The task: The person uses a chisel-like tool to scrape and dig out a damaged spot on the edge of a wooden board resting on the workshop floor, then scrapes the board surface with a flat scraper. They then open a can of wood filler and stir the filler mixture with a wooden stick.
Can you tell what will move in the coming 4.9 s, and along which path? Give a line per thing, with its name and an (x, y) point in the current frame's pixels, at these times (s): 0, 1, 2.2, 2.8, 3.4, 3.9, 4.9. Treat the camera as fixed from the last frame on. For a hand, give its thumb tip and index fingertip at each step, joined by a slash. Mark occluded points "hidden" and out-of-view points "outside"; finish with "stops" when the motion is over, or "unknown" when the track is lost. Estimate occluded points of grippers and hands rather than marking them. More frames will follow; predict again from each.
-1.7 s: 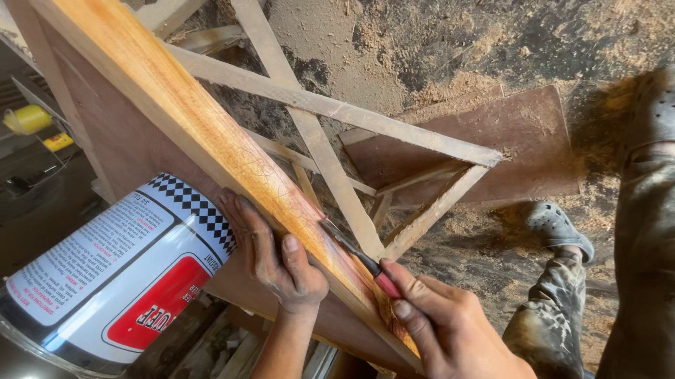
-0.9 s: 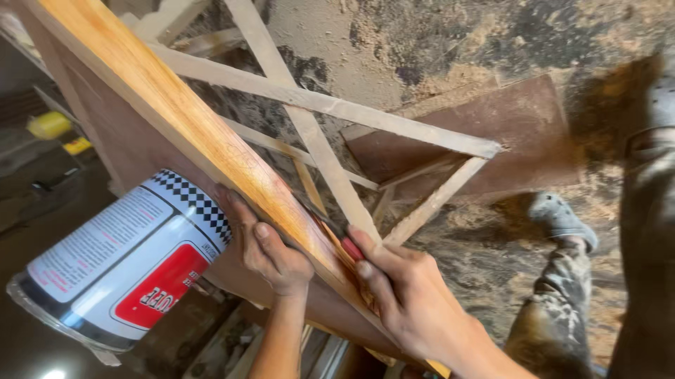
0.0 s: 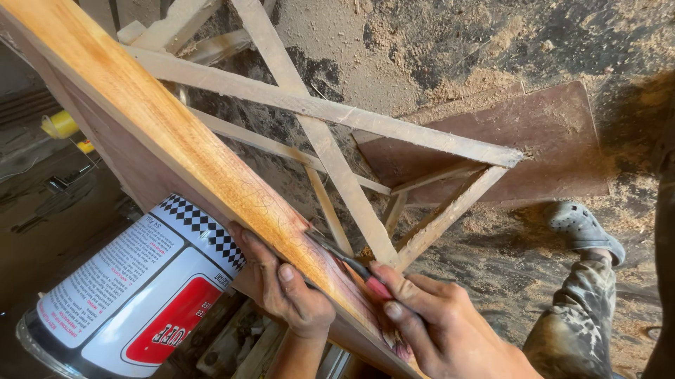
red-handled chisel: (365, 275) (378, 311) (398, 328) (415, 303) (411, 310) (389, 311) (427, 316)
left hand: (285, 267)/(245, 227) (302, 275)/(237, 236) (293, 275)/(248, 232) (314, 270)/(254, 223) (307, 263)/(254, 221) (302, 258)/(253, 221) (306, 253)/(256, 218)
right hand: (394, 307)/(374, 266) (415, 347)/(402, 312) (437, 367)/(422, 327) (435, 357)/(433, 296) (434, 358)/(430, 311) (401, 351)/(401, 306) (446, 364)/(450, 312)

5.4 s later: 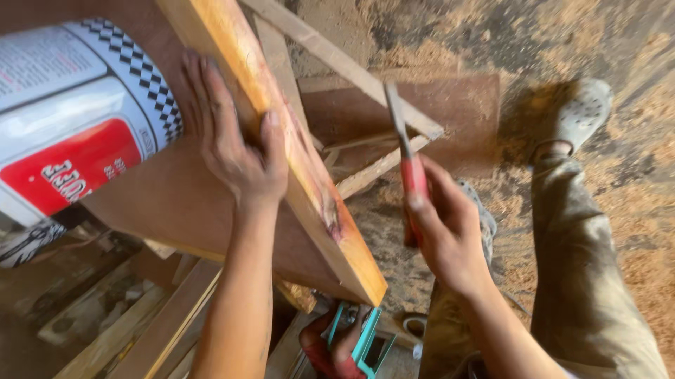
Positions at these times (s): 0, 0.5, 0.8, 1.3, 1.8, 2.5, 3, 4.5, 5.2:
red-handled chisel: (408, 158) (441, 234) (419, 249) (383, 266) (373, 261) (394, 200) (390, 262) (379, 258) (397, 249)
left hand: (275, 117)/(207, 67) (359, 250)/(316, 218) (354, 250)/(318, 203) (299, 208)/(260, 166) (303, 212)/(257, 172) (298, 210)/(258, 171) (299, 210)/(260, 170) (296, 207)/(269, 172) (301, 210)/(268, 175)
right hand: (412, 198)/(411, 162) (457, 273)/(447, 234) (436, 281)/(425, 244) (396, 302)/(398, 259) (388, 301)/(389, 260) (384, 249)/(396, 197) (413, 296)/(399, 254) (384, 293)/(386, 252) (417, 264)/(397, 241)

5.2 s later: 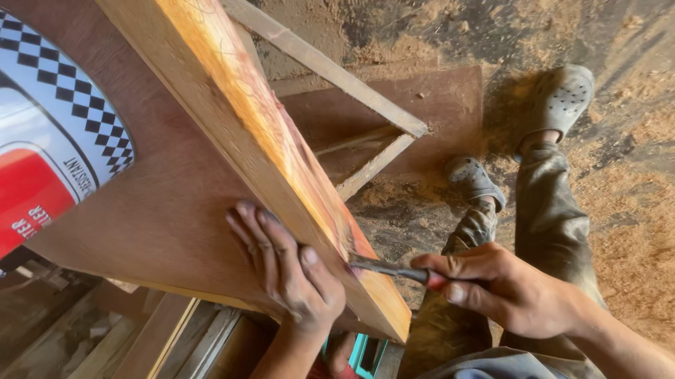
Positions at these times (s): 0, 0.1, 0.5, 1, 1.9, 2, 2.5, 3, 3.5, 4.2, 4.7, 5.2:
red-handled chisel: (420, 276) (418, 282) (389, 307) (406, 255) (383, 281) (382, 282) (387, 279) (406, 252) (411, 288) (394, 293) (395, 266) (399, 286)
left hand: (304, 246)/(258, 207) (308, 251)/(260, 211) (311, 249)/(264, 211) (305, 236)/(264, 195) (311, 244)/(262, 200) (312, 242)/(265, 198) (304, 244)/(264, 203) (315, 245)/(273, 203) (303, 248)/(263, 205) (303, 252)/(260, 211) (299, 244)/(260, 203) (299, 249)/(257, 210)
right hand: (449, 294)/(417, 266) (446, 296)/(414, 270) (408, 327)/(388, 304) (420, 302)/(412, 244) (390, 316)/(389, 277) (391, 317)/(391, 276) (409, 313)/(405, 271) (469, 313)/(394, 255) (441, 332)/(422, 273) (422, 315)/(396, 304) (408, 301)/(402, 260) (426, 324)/(409, 269)

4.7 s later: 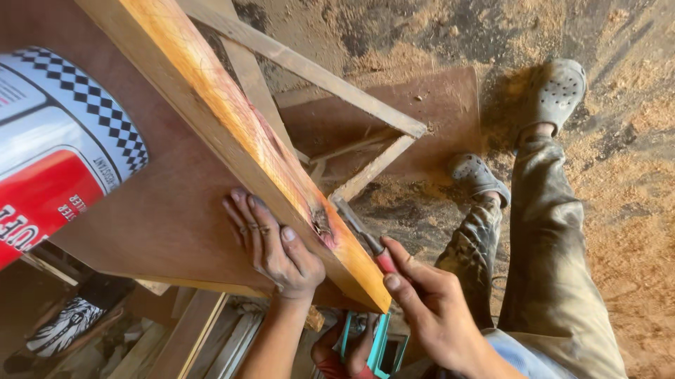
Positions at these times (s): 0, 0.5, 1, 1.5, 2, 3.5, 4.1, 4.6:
red-handled chisel: (378, 248) (377, 263) (360, 245) (363, 260) (362, 257) (406, 215) (402, 268) (407, 234)
left hand: (287, 227)/(251, 193) (287, 231)/(249, 198) (286, 227)/(252, 192) (287, 229)/(251, 194) (288, 230)/(253, 196) (291, 234)/(255, 200) stops
right hand: (388, 278)/(385, 243) (402, 296)/(386, 248) (368, 280)/(373, 242) (369, 286)/(369, 251) (366, 284)/(367, 247) (447, 222)/(422, 223) (429, 280)/(397, 271) (445, 239)/(418, 233)

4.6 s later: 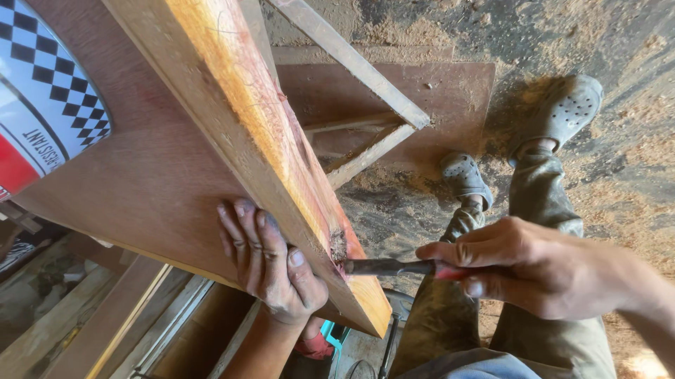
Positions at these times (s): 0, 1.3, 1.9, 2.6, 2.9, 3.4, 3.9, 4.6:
red-handled chisel: (427, 268) (413, 307) (394, 301) (373, 290) (392, 288) (375, 284) (388, 262) (362, 275)
left hand: (293, 252)/(258, 208) (296, 247)/(266, 203) (295, 242)/(263, 198) stops
right hand: (471, 284)/(441, 271) (440, 347)/(428, 295) (408, 328)/(403, 278) (379, 319)/(380, 275) (405, 331)/(408, 283) (377, 315)/(382, 272) (395, 296)/(400, 253) (363, 302)/(367, 259)

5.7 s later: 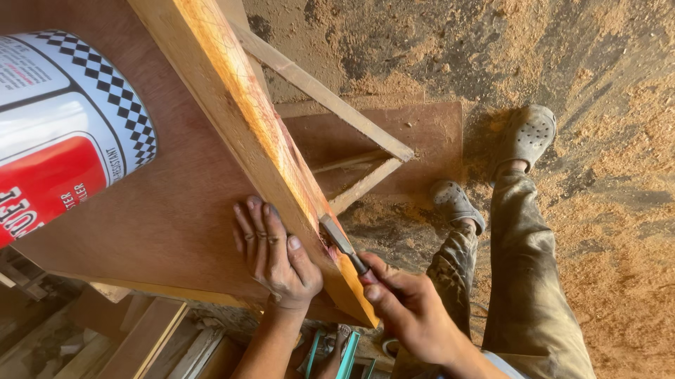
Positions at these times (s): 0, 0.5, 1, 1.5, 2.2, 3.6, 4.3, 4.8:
red-handled chisel: (362, 267) (428, 228) (610, 199) (597, 190) (414, 155) (634, 17) (635, 45) outside
left hand: (290, 236)/(264, 200) (319, 242)/(264, 197) (263, 83)/(160, 46) (349, 243)/(330, 209) (244, 115)/(235, 106) (318, 229)/(235, 216) (361, 237)/(312, 235) (325, 196)/(272, 188)
right hand: (366, 289)/(359, 253) (425, 271)/(426, 218) (592, 233)/(600, 193) (578, 221)/(576, 198) (430, 198)/(423, 149) (668, 42)/(617, 25) (663, 86)/(628, 43) outside

